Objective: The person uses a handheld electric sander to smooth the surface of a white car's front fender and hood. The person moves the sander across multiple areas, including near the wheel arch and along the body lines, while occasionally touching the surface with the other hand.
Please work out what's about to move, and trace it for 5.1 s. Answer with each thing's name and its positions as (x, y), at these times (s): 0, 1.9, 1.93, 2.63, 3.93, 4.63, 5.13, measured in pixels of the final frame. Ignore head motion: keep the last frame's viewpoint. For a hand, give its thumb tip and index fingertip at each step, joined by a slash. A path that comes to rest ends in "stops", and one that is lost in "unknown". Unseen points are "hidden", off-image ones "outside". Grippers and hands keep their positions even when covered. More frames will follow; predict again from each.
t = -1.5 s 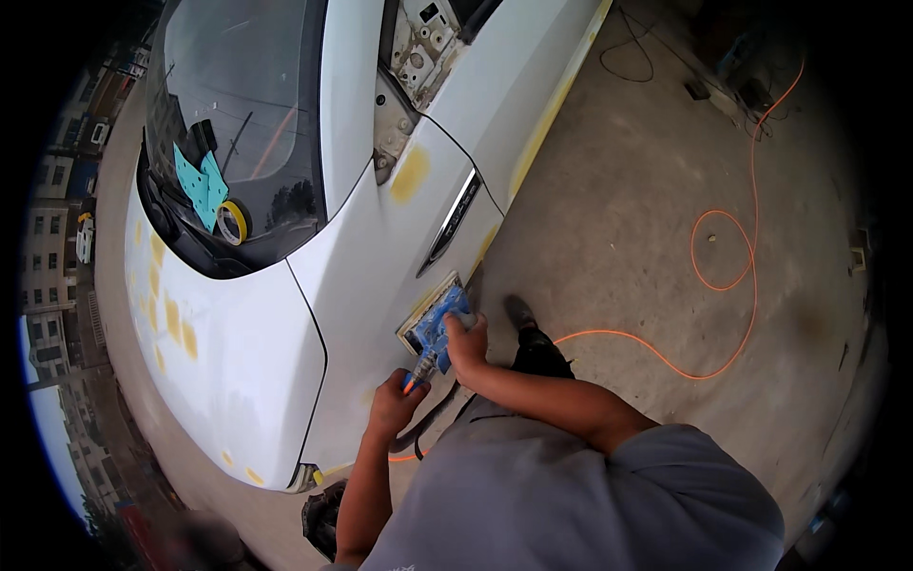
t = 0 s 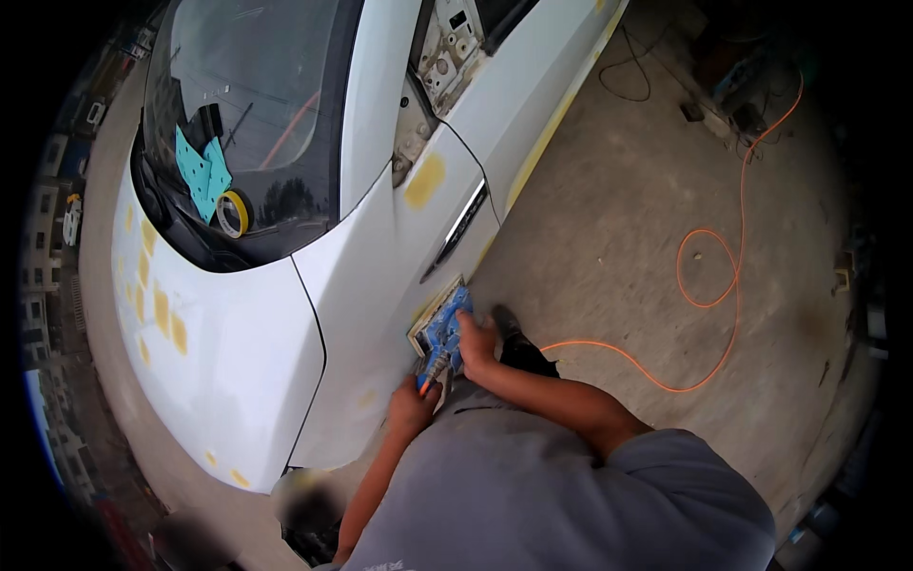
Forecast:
right hand: (460, 308)/(467, 313) (444, 324)/(464, 318) (450, 315)/(467, 311) (459, 304)/(471, 307) (453, 312)/(465, 314) (458, 303)/(466, 308) (457, 304)/(466, 306)

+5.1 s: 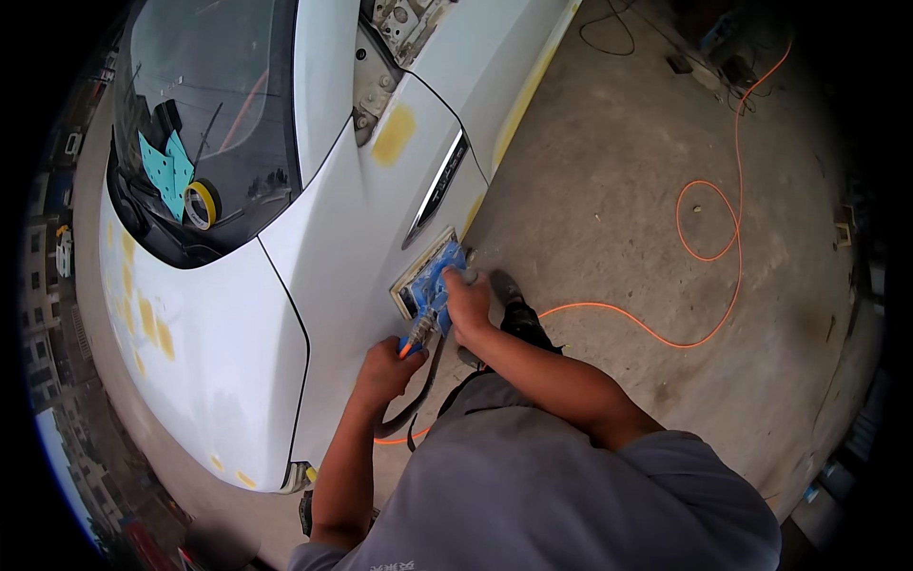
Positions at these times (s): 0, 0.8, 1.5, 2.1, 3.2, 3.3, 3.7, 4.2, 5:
blue handheld sander: (429, 280) (434, 279) (428, 294) (431, 280) (428, 284) (424, 280) (425, 280) (440, 271) (445, 258)
left hand: (426, 356)/(409, 364) (429, 349)/(411, 355) (422, 369)/(406, 375) (431, 350)/(412, 358) (424, 357)/(407, 368) (421, 355)/(404, 366) (420, 360)/(403, 371) (437, 344)/(420, 353) (438, 328)/(418, 336)
right hand: (447, 271)/(458, 273) (451, 263)/(463, 266) (442, 284)/(461, 284) (454, 264)/(465, 266) (446, 272)/(453, 279) (444, 267)/(458, 269) (444, 272)/(456, 275) (457, 259)/(470, 262) (461, 245)/(470, 249)

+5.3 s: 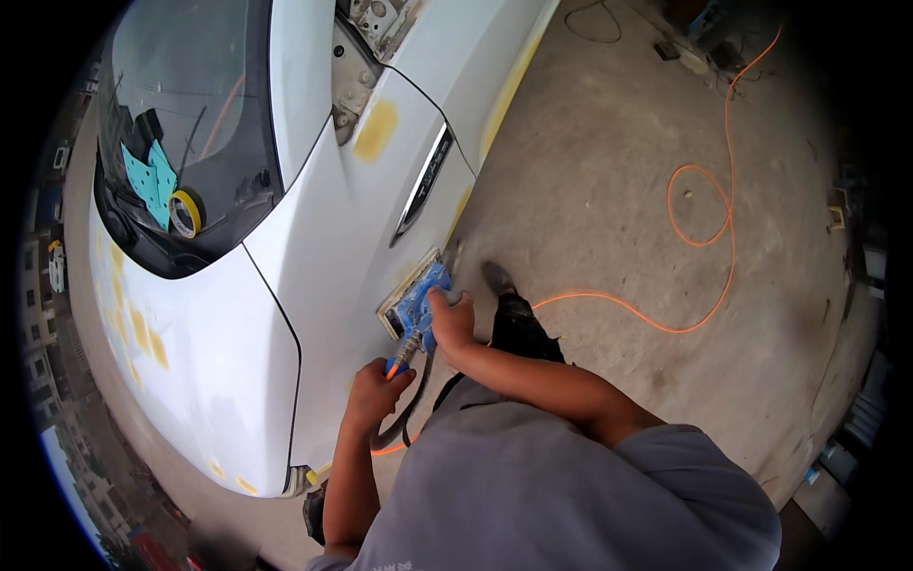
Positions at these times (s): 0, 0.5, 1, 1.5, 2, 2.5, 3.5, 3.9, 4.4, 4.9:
blue handheld sander: (415, 298) (421, 292) (416, 281) (416, 275) (456, 301) (504, 304) (428, 285) (408, 324) (412, 308) (418, 314)
left hand: (413, 369)/(397, 379) (416, 361)/(399, 372) (412, 354)/(396, 365) (412, 355)/(396, 366) (455, 371)/(433, 371) (405, 318)/(404, 260) (442, 359)/(428, 360) (427, 392)/(413, 385) (429, 379)/(416, 372) (427, 386)/(414, 379)
right hand: (432, 284)/(444, 288) (437, 275)/(450, 279) (433, 267)/(446, 271) (431, 266)/(445, 268) (467, 299)/(479, 295) (514, 306)/(521, 299) (436, 282)/(461, 275) (413, 325)/(448, 307) (411, 315)/(445, 294) (419, 316)/(453, 302)

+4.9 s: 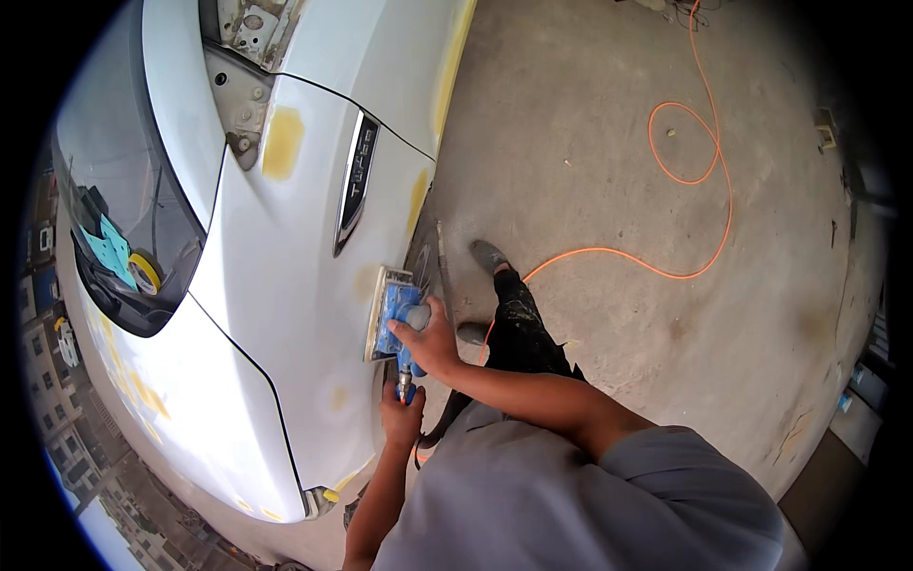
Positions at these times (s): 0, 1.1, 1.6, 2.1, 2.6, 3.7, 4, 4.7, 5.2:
blue handheld sander: (395, 315) (386, 274) (391, 278) (399, 294) (395, 287) (390, 282) (386, 272) (448, 282) (488, 284)
left hand: (421, 388)/(407, 382) (401, 358)/(388, 351) (403, 360)/(390, 356) (407, 369)/(393, 364) (406, 369)/(393, 364) (399, 370)/(388, 363) (395, 360)/(385, 354) (418, 376)/(382, 333) (405, 335)/(401, 290)
right hand: (391, 319)/(429, 296) (390, 263)/(415, 255) (395, 267)/(416, 263) (398, 276)/(421, 271) (396, 278)/(428, 268) (393, 277)/(423, 267) (385, 267)/(421, 253) (458, 281)/(466, 275) (499, 291)/(506, 281)

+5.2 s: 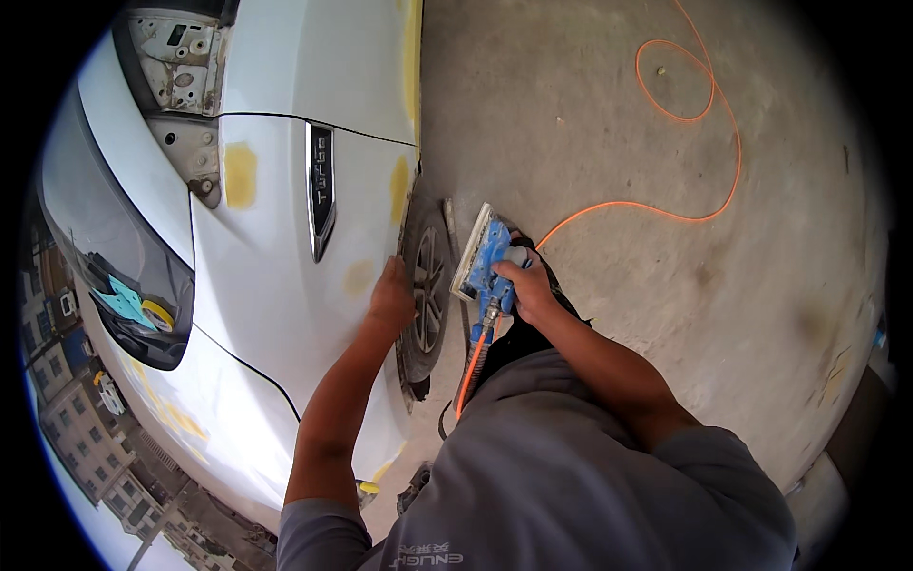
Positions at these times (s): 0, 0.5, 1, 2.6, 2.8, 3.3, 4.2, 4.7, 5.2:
blue handheld sander: (485, 258) (466, 255) (474, 260) (421, 171) (416, 177) (420, 169) (395, 202) (397, 199) (394, 209)
left hand: (415, 321)/(405, 277) (389, 277)/(367, 224) (390, 332)/(366, 284) (114, 168)/(77, 183) (117, 164)/(78, 176) unknown
right hand: (496, 264)/(504, 252) (474, 264)/(484, 243) (483, 272)/(497, 248) (423, 161)/(443, 155) (422, 172)/(439, 159) (423, 163)/(441, 150) (401, 206)/(421, 174) (400, 208)/(419, 177) (398, 223)/(416, 192)

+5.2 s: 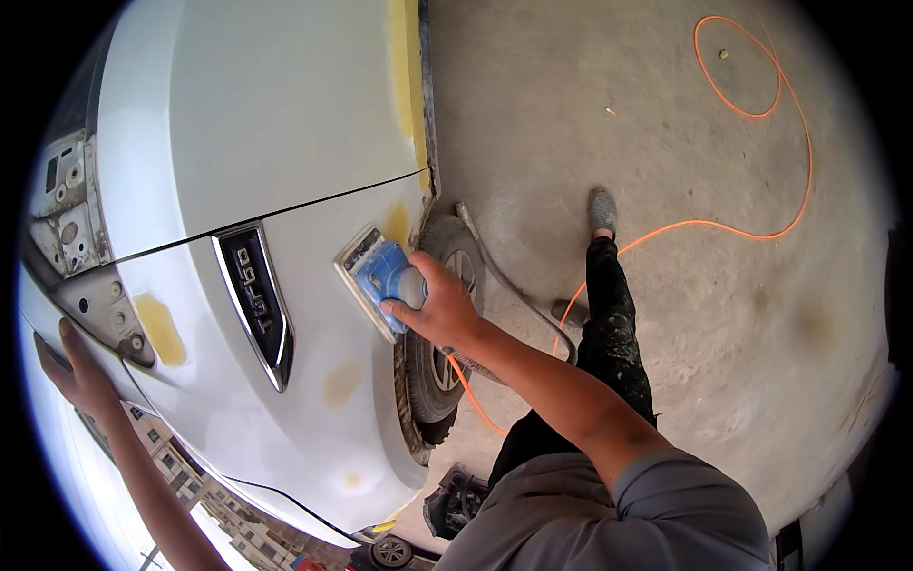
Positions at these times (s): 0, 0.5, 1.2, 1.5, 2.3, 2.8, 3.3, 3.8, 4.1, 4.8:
blue handheld sander: (381, 281) (384, 233) (402, 223) (400, 209) (388, 253) (381, 290) (397, 248) (422, 249) (421, 253) (414, 261)
right hand: (386, 302)/(411, 252) (391, 245)/(419, 199) (404, 217)/(436, 185) (400, 207)/(432, 175) (390, 248)/(426, 212) (384, 301)/(414, 255) (398, 241)/(434, 205) (422, 241)/(454, 214) (417, 254)/(449, 223) (419, 248)/(440, 241)

